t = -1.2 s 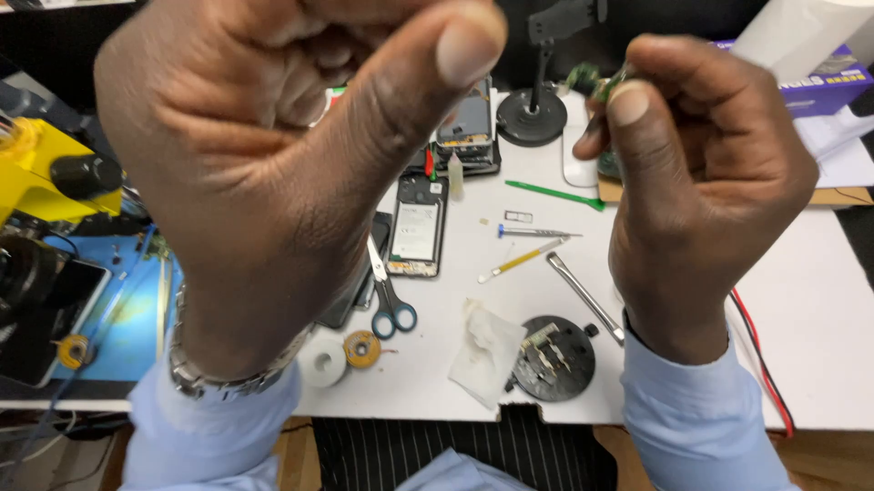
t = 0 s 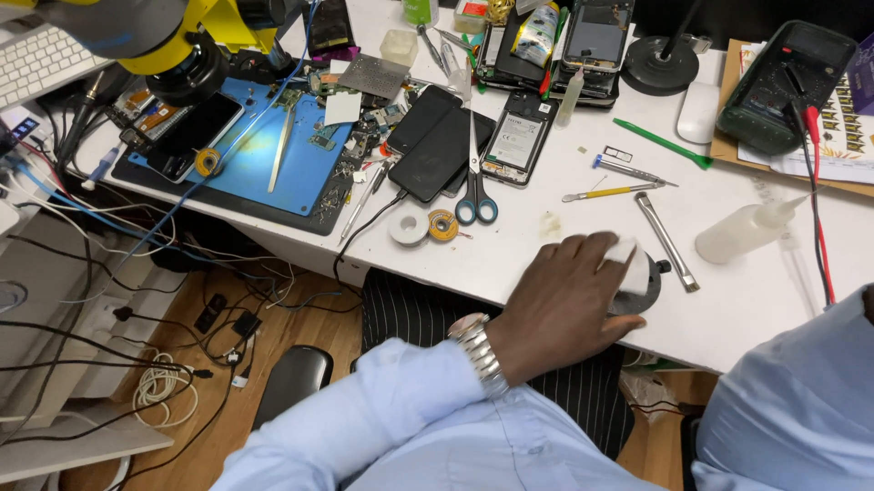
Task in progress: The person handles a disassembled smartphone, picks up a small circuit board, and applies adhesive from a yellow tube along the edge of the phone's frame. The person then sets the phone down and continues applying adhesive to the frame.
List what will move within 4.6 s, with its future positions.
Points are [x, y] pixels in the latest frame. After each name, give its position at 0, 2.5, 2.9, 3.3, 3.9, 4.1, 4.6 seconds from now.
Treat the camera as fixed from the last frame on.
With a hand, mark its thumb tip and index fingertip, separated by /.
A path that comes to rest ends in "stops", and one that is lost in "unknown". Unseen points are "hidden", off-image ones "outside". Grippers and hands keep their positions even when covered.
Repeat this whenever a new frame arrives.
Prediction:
round black circuit board holder: [631, 282] [312, 167] [301, 168] stops
crumpled white tissue: [628, 262] [281, 128] [294, 111] stops
black smartphone with charging cable: [441, 154] [441, 154] [441, 154] [422, 119] [383, 89] [403, 100] [406, 106]
left hand: [641, 320]/[617, 269] [328, 160]/[292, 120] [429, 218]/[418, 192] [439, 185]/[419, 140] [392, 120]/[366, 99] [411, 130]/[386, 106] [490, 208]/[482, 173]

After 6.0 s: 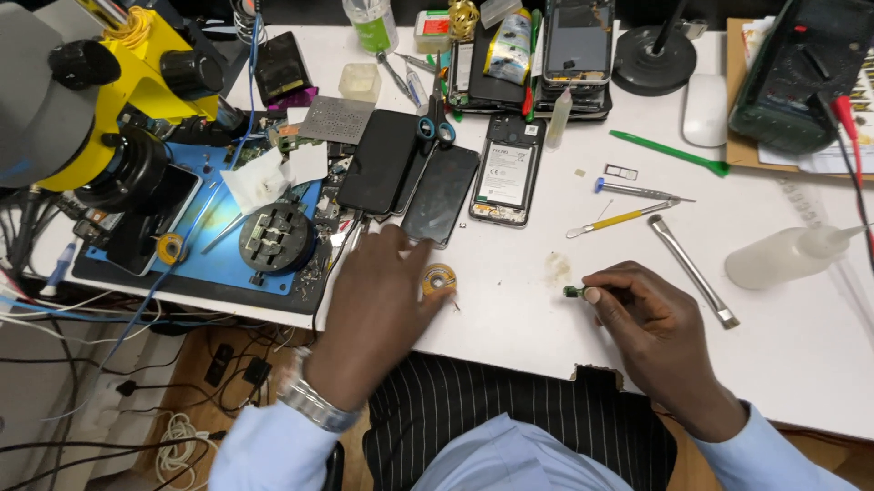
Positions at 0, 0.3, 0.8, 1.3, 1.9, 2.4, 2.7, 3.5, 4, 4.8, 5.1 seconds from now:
small green circuit board: [575, 292] [572, 294] [571, 292] [569, 291] [596, 276] [565, 301] [573, 304] [579, 276] [596, 258] [586, 263] [585, 264]
orange solder wick spool: [438, 281] [409, 265] [366, 262] hidden hidden [340, 263] stops
white wire spool: [388, 279] [383, 274] [367, 284] hidden hidden [350, 253] stops
gold-edged phone housing: [578, 35] [578, 35] [578, 35] [578, 35] [578, 35] [578, 35] [578, 35] [578, 35] [577, 31] [533, 24] [533, 21]
left hand: [449, 293]/[428, 245] [403, 257]/[396, 256] [348, 242]/[349, 255] [415, 280]/[397, 242] [391, 246]/[378, 219] [566, 323]/[576, 291] [564, 307]/[575, 298] [568, 78]/[582, 70] [538, 50]/[556, 46] [488, 33]/[505, 28] [487, 35]/[503, 30]
right hand: [590, 293]/[584, 287] [590, 296]/[585, 289] [586, 295]/[582, 286] [586, 294]/[583, 286] [614, 278]/[613, 271] [588, 305]/[580, 300] [587, 303]/[578, 296] [587, 285]/[588, 270] [604, 275]/[605, 253] [595, 279]/[595, 259] [595, 278]/[594, 260]

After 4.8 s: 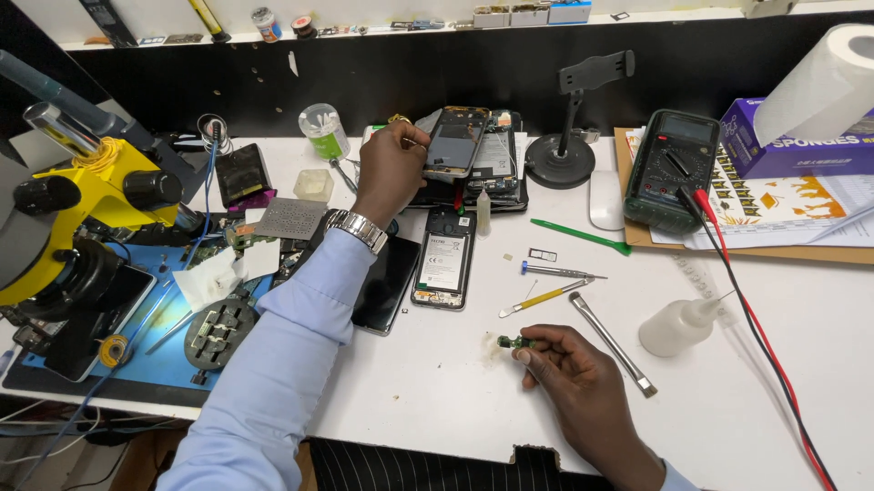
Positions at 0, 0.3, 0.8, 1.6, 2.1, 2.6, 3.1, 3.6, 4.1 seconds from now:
small green circuit board: [515, 342] [514, 343] [515, 344] [506, 348] [504, 350] [505, 350] [503, 349] [501, 348] [489, 370]
gold-edged phone housing: [456, 140] [456, 139] [494, 142] stops
disassembled smartphone with exposed battery and loose screen: [445, 258] [445, 258] [445, 258] [445, 258] [449, 252] [443, 259] [392, 236] [397, 311] [433, 314]
left hand: [416, 151]/[430, 147] [415, 152]/[428, 149] [457, 155]/[463, 148] [456, 265]/[419, 247] [467, 278]/[421, 231] [458, 274]/[410, 237] [376, 245]/[394, 229] [403, 335]/[406, 295] [437, 386]/[422, 297]
right hand: [523, 357]/[523, 338] [523, 356]/[522, 338] [523, 359]/[522, 340] [516, 364]/[516, 343] [515, 365]/[513, 345] [515, 366]/[513, 346] [514, 365]/[514, 345] [513, 362]/[513, 340] [503, 380]/[502, 358]

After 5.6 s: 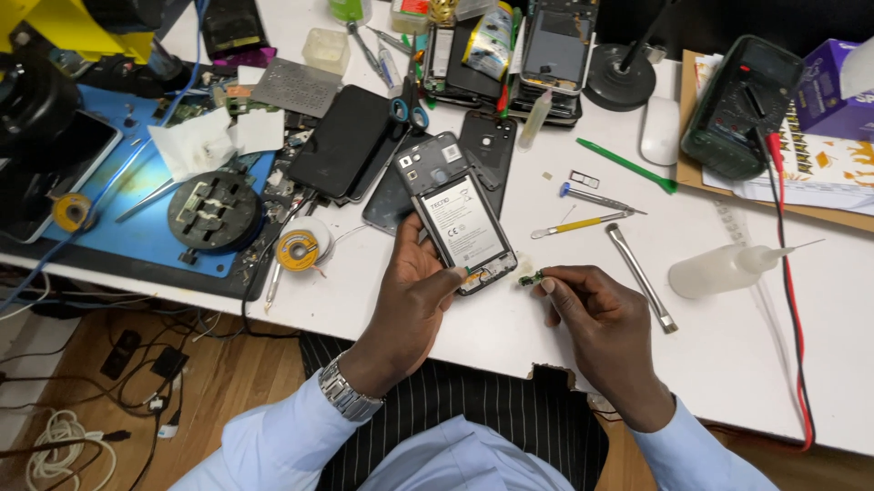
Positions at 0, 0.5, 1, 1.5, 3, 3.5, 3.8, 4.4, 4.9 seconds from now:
disassembled smartphone with exposed battery and loose screen: [455, 213] [499, 230] [527, 253] [538, 258] [512, 269] [527, 273] [520, 282] [525, 296] [496, 319]
left hand: [469, 270]/[446, 202] [472, 267]/[481, 210] [521, 286]/[490, 169] [504, 309]/[480, 177] [505, 302]/[491, 187] [514, 290]/[473, 200] [504, 288]/[476, 221] [494, 275]/[463, 304] [437, 300]/[444, 265]
right hand: [552, 282]/[546, 271] [500, 306]/[513, 252] [515, 332]/[523, 265] [521, 344]/[534, 268] [523, 351]/[544, 276] [535, 342]/[530, 275] [546, 340]/[513, 311] [584, 305]/[504, 286] [496, 325]/[494, 281]

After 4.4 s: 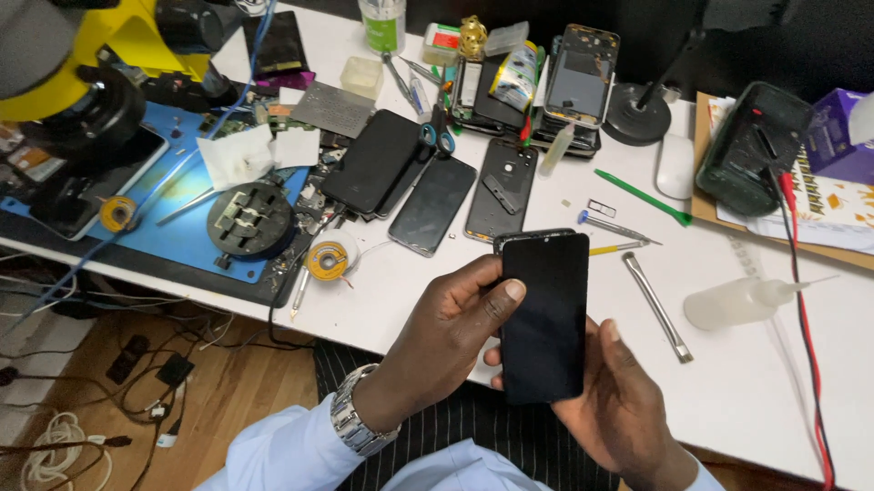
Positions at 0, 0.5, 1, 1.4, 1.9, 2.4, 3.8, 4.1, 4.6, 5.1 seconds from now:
disassembled smartphone with exposed battery and loose screen: [544, 316] [512, 340] [494, 330] [486, 327] [487, 332] [512, 345] stops
yellow adhesive tube: [515, 78] [515, 78] [515, 78] [528, 61] [528, 63] [683, 131] [687, 177] [681, 175] [684, 170] [710, 173]
small adhesive tube cap: hidden hidden hidden hidden hidden hidden [627, 153] [625, 145] [608, 142] hidden
left hand: [526, 290]/[494, 316] [464, 314]/[470, 281] [462, 308]/[443, 298] [515, 86]/[509, 60] [511, 68]/[518, 27] [662, 179]/[699, 183] [618, 151]/[628, 130] [620, 146]/[621, 138] [603, 146]/[608, 137] [568, 183]/[543, 207]
right hand: [610, 323]/[531, 302] [516, 343]/[515, 300] [501, 343]/[501, 305] [501, 349]/[497, 315] [523, 354]/[516, 331] [649, 188]/[692, 80] [731, 159]/[673, 163] [715, 157]/[662, 164] [733, 153]/[665, 162] [777, 175]/[699, 149]

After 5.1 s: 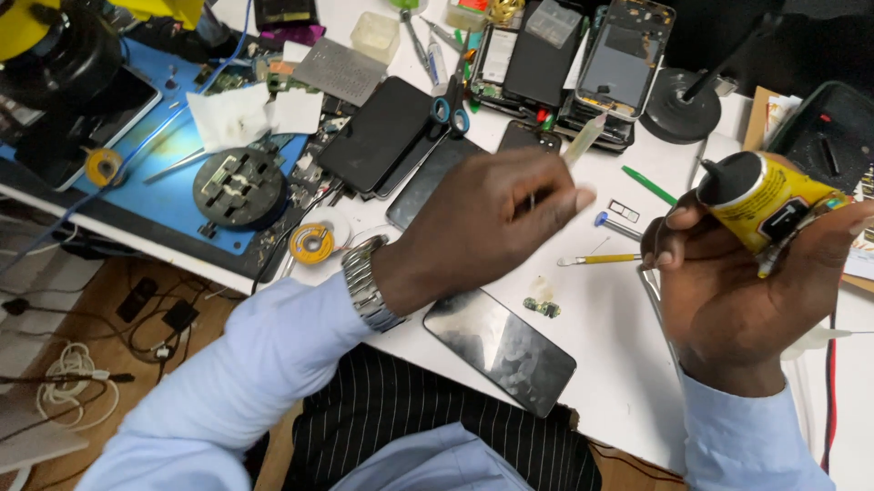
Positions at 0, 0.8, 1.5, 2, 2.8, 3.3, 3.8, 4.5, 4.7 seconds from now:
disassembled smartphone with exposed battery and loose screen: [498, 349] [486, 357] [504, 357] [520, 370] [518, 334] [483, 346] [489, 351] stops
yellow adhesive tube: [767, 205] [546, 327] [606, 287] [551, 290] [622, 324] [595, 357] [591, 348] [581, 345] [581, 344]
left hand: [590, 197]/[557, 217] [461, 412]/[449, 347] [472, 397]/[503, 342] [532, 412]/[539, 379] [503, 413]/[473, 308] [437, 392]/[457, 323] [447, 388]/[464, 321] stops
right hand: [857, 223]/[758, 171] [523, 353]/[547, 296] [571, 314]/[623, 241] [510, 321]/[555, 238] [584, 359]/[642, 275] [570, 370]/[603, 331] [568, 357]/[598, 324] [561, 360]/[585, 323] [561, 358]/[586, 322]

